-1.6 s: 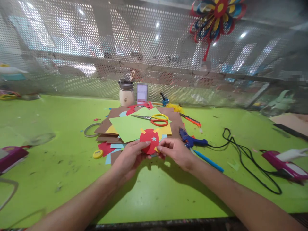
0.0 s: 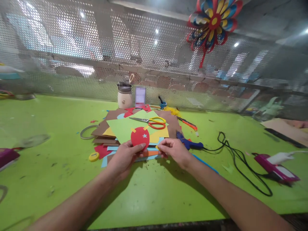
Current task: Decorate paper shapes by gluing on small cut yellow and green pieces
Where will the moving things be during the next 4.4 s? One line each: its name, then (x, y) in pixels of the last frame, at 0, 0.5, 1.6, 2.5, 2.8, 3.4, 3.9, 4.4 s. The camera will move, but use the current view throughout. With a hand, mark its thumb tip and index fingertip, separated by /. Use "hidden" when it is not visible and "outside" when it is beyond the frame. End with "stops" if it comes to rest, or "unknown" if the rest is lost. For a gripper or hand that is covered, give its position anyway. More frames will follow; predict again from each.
red paper circle with star and yellow tabs: (140, 138) (135, 134) (143, 139) (138, 136) (137, 134) (140, 137) stops
small yellow paper piece: (157, 147) (154, 147) (151, 150) (148, 143) (146, 142) (148, 145) stops
blue hot glue gun: (186, 142) (186, 142) (186, 142) (186, 142) (186, 142) (198, 128) (185, 139) (184, 138)
left hand: (149, 144)/(146, 147) (144, 141)/(141, 142) (153, 148)/(151, 147) (149, 143)/(143, 144) (147, 143)/(141, 143) (150, 144)/(145, 146) stops
right hand: (155, 145)/(159, 150) (152, 147)/(156, 151) (148, 148)/(153, 150) (186, 140)/(185, 137) (183, 145)/(182, 141) (197, 136)/(186, 135) (183, 147)/(176, 150) (185, 145)/(178, 148)

